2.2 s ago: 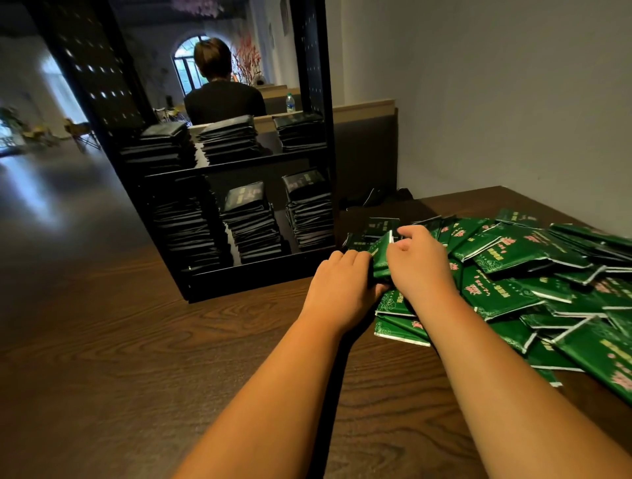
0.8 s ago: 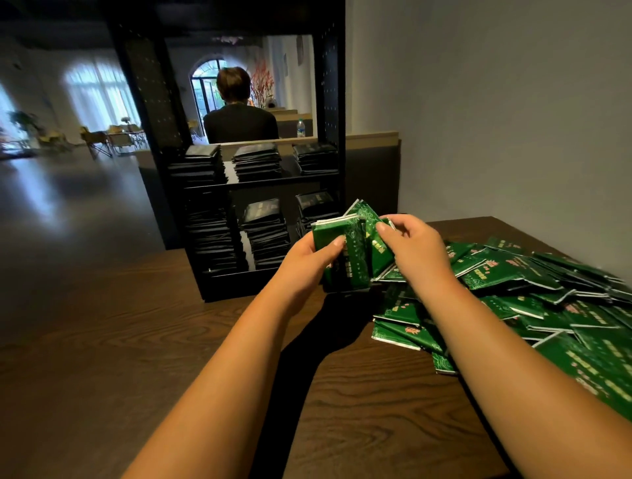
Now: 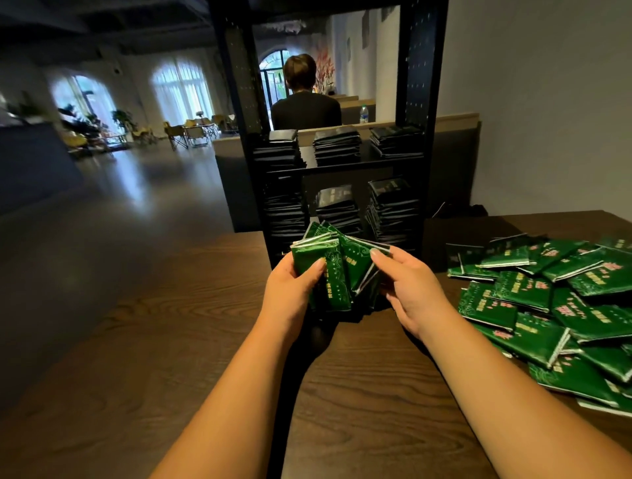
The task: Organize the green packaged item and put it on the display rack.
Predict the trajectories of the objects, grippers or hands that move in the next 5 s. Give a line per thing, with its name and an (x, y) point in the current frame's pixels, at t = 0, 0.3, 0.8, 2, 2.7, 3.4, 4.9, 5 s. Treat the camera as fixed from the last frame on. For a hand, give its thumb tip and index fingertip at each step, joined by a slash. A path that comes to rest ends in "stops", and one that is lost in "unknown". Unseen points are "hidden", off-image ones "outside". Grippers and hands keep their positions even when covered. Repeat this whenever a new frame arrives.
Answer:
stack of green packets: (338, 269) (341, 277) (350, 283) (348, 220) (336, 200) (329, 191) (335, 189) (335, 189)
left hand: (323, 266)/(319, 250) (329, 274)/(314, 237) (346, 303)/(342, 253) (344, 257)/(323, 215) (330, 205)/(315, 194) (325, 203)/(314, 210) (417, 258)/(427, 258) (452, 288)/(453, 270)
right hand: (372, 254)/(374, 244) (369, 245)/(366, 243) (361, 298)/(344, 265) (360, 221)/(355, 224) (355, 182)/(367, 194) (352, 179)/(359, 202) (469, 240)/(452, 234) (502, 266)/(476, 254)

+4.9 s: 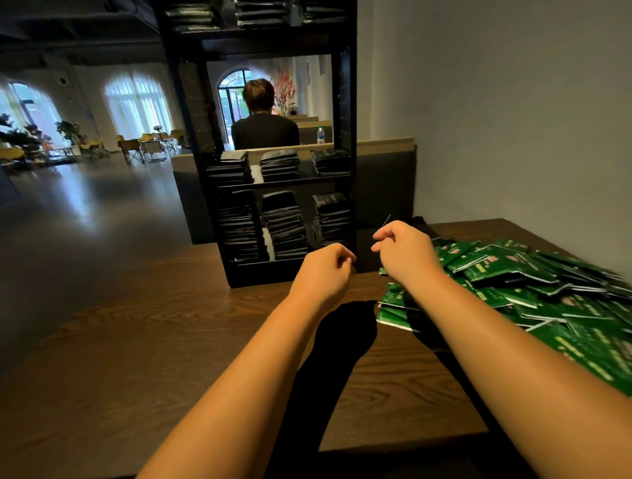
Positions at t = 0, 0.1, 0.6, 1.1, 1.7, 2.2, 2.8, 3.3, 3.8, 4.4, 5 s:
stack of green packets: hidden hidden (414, 306) (385, 284) (355, 243) (352, 252) (378, 268) (401, 269) (390, 264) (367, 266) (359, 271)
left hand: (348, 258)/(356, 257) (376, 281)/(378, 267) (427, 329)/(399, 297) (373, 296)/(374, 273) (344, 249)/(344, 245) (348, 268)/(341, 242) (359, 284)/(356, 254) (370, 301)/(358, 276) (354, 296)/(352, 283) (352, 284)/(357, 260) (355, 290)/(354, 262)
right hand: (387, 241)/(374, 237) (412, 262)/(395, 253) (443, 316)/(420, 293) (410, 299)/(394, 272) (369, 246)/(374, 236) (369, 271)/(367, 252) (374, 267)/(378, 253) (407, 258)/(426, 250) (391, 254)/(400, 250) (365, 271)/(367, 246) (361, 282)/(360, 263)

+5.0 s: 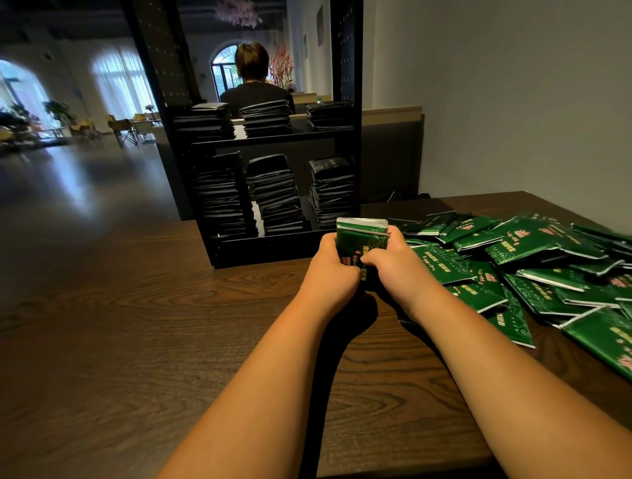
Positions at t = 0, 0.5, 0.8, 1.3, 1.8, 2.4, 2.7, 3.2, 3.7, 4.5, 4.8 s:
stack of green packets: (360, 247) (355, 242) (351, 241) (322, 209) (318, 166) (324, 164) (329, 160) stops
stack of green packets: hidden hidden hidden hidden hidden hidden hidden hidden (415, 266) (371, 268) (369, 264)
left hand: (356, 271)/(353, 238) (347, 264)/(346, 238) (345, 267)/(342, 247) (323, 234)/(304, 204) (303, 195)/(299, 156) (313, 171)/(305, 164) (320, 175)/(311, 180) (317, 187)/(299, 174) (394, 256)/(376, 255) (368, 275)/(354, 265) (364, 277)/(369, 264)
right hand: (363, 261)/(361, 238) (369, 259)/(356, 237) (366, 258)/(357, 249) (340, 218)/(338, 201) (332, 153)/(331, 175) (346, 149)/(348, 167) (340, 167)/(356, 166) (350, 183)/(359, 177) (436, 243)/(419, 238) (417, 284)/(402, 263) (407, 263)/(404, 256)

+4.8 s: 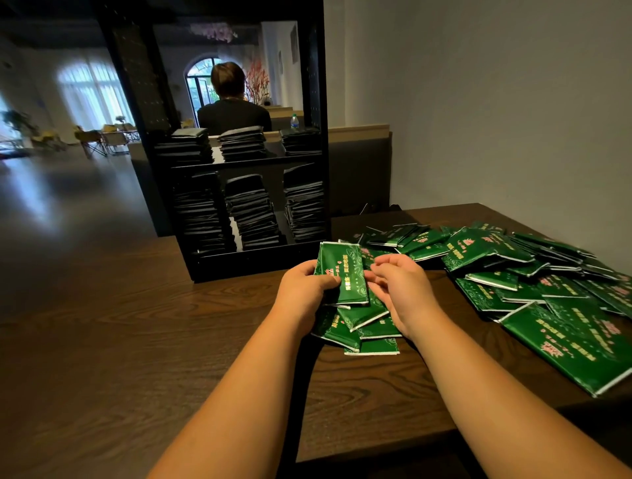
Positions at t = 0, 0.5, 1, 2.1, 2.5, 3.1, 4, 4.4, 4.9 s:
stack of green packets: (342, 273) (338, 250) (360, 238) (360, 266) (358, 255) (279, 219) (174, 104) stops
left hand: (338, 285)/(342, 273) (329, 271)/(328, 246) (344, 258)/(335, 228) (344, 292)/(355, 254) (358, 296)/(356, 240) (296, 257)/(259, 190) (168, 121)/(157, 98) (150, 119)/(150, 97) (155, 117)/(154, 95)
right hand: (376, 271)/(373, 265) (382, 249)/(383, 252) (362, 249)/(373, 251) (365, 281)/(363, 255) (364, 273)/(365, 261) (286, 231)/(284, 217) (182, 100)/(194, 113) (189, 107)/(194, 114) (203, 101)/(210, 119)

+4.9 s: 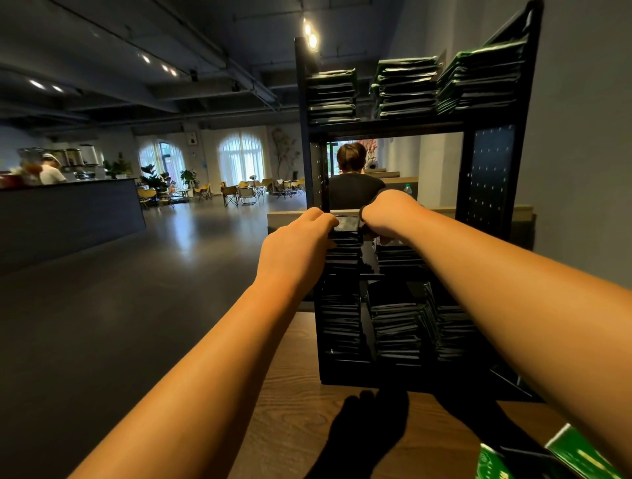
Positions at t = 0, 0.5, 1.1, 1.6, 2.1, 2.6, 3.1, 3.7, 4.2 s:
stack of green packets: (512, 465) (512, 465) (512, 465) outside (488, 430) (486, 422) (487, 399) (508, 420) (492, 408)
left hand: (332, 235)/(334, 216) (341, 258)/(351, 242) (511, 444)/(460, 407) outside/(489, 472) (536, 462)/(506, 422) (527, 456)/(511, 422) (523, 429)/(493, 383) (550, 435)/(523, 401) (531, 426)/(511, 394)
right hand: (370, 216)/(372, 230) (399, 228)/(379, 231) (541, 380)/(508, 371) (568, 450)/(541, 448) (594, 466)/(605, 437) (578, 453)/(579, 434) (566, 414)/(546, 403) (602, 423)/(573, 373) (607, 374)/(597, 356)

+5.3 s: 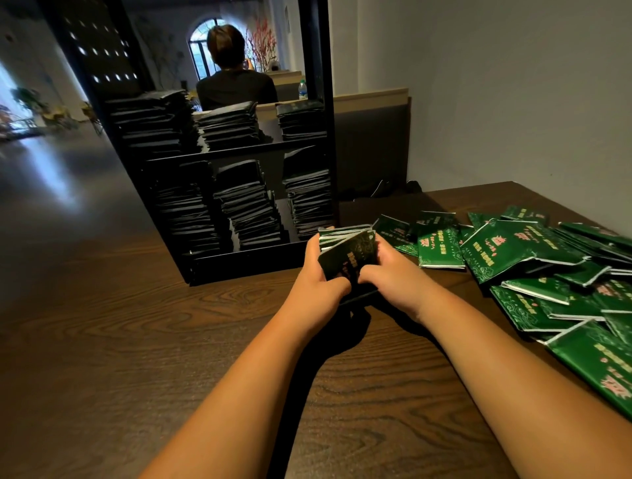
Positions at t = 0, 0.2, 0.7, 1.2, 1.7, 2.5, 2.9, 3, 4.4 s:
stack of green packets: (348, 259) (345, 255) (342, 253) (330, 249) (235, 135) (207, 70) (211, 89) (211, 87) (204, 88)
left hand: (345, 284)/(338, 239) (335, 272)/(326, 221) (333, 275)/(331, 240) (328, 267)/(318, 245) (246, 210)/(199, 119) (196, 106)/(166, 68) (209, 117)/(192, 108) (211, 116)/(193, 113) (326, 206)/(331, 199)
right hand: (362, 278)/(344, 246) (361, 273)/(345, 241) (343, 276)/(346, 246) (334, 269)/(334, 247) (242, 152)/(252, 155) (224, 73)/(243, 81) (222, 74)/(246, 87) (228, 76)/(246, 90) (354, 160)/(345, 172)

